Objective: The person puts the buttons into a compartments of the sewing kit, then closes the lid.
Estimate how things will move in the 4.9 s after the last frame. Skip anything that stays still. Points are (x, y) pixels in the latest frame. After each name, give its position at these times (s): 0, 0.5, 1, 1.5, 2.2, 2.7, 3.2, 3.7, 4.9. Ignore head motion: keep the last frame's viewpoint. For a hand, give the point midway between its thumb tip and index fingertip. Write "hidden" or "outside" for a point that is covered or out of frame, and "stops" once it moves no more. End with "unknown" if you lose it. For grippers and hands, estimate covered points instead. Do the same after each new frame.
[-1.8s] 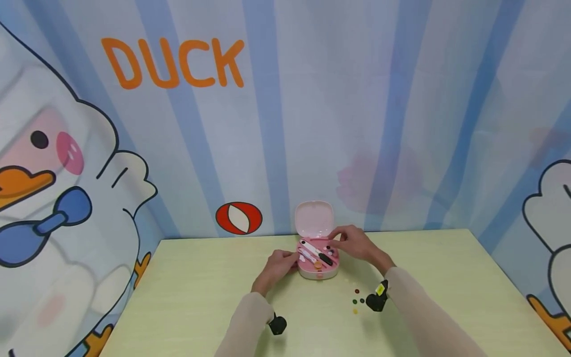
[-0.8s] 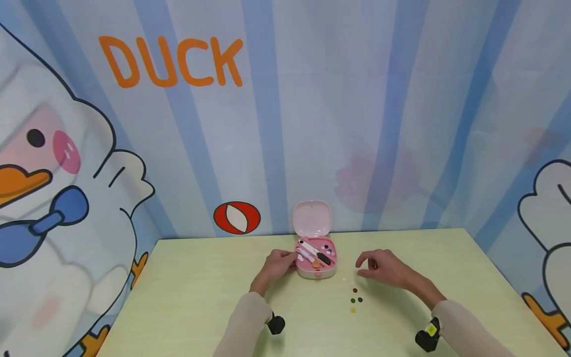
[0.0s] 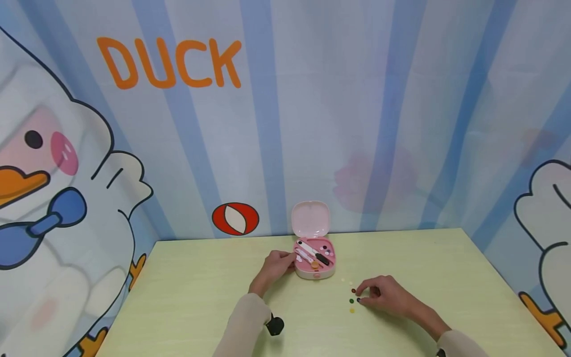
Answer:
black button: (359, 299) (359, 299) (360, 300) (357, 290) (344, 269) (335, 254) (329, 248) hidden (327, 250)
right hand: (350, 288) (350, 290) (352, 290) (351, 281) (339, 262) (332, 249) (325, 243) (320, 242) (341, 256)

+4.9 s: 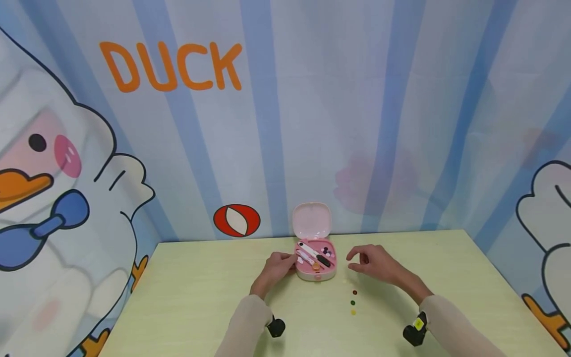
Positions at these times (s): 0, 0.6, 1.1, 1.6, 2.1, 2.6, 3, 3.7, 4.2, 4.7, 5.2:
brown button: (355, 293) (355, 293) (355, 293) (355, 294) (355, 296) (356, 295) (356, 288) (345, 264) (333, 250) (331, 246) (328, 247)
right hand: (343, 257) (351, 282) (348, 285) (347, 286) (349, 287) (350, 286) (349, 279) (339, 256) (328, 245) (327, 241) (327, 239)

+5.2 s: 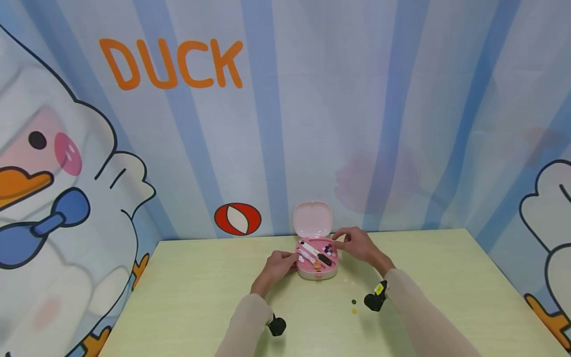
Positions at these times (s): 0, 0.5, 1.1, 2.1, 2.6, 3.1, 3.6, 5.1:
white button: (352, 286) (352, 286) (352, 286) (352, 285) (350, 285) (348, 273) (339, 253) (321, 243)
right hand: (328, 238) (337, 239) (347, 265) (346, 277) (345, 276) (343, 265) (334, 247) (318, 238)

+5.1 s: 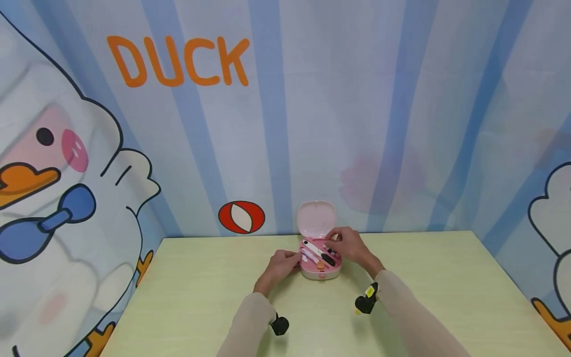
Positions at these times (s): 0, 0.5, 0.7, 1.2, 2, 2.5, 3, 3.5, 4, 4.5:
cream button: (348, 281) (348, 281) (348, 281) (348, 281) (349, 281) (350, 281) (348, 269) (343, 254) (337, 246) (334, 245)
right hand: (322, 238) (334, 240) (341, 249) (343, 271) (343, 274) (344, 272) (343, 261) (338, 248) (333, 241) (330, 240)

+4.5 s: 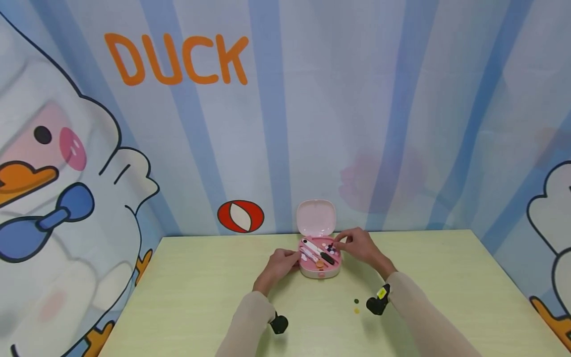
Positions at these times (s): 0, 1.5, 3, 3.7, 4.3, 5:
green button: (356, 300) (356, 300) (353, 297) (343, 266) (333, 244) (327, 242)
right hand: (330, 239) (349, 283) (346, 287) (338, 260) (328, 240) (323, 237)

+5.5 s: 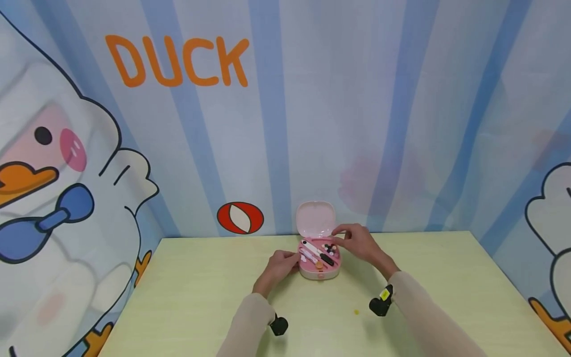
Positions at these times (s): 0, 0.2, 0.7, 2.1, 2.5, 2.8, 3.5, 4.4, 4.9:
yellow button: (356, 312) (356, 312) (356, 312) (359, 316) (359, 313) (353, 300) (335, 258) (321, 241) hidden
right hand: (327, 234) (334, 238) (341, 276) (351, 304) (351, 302) (347, 291) (330, 253) (317, 236) (318, 229)

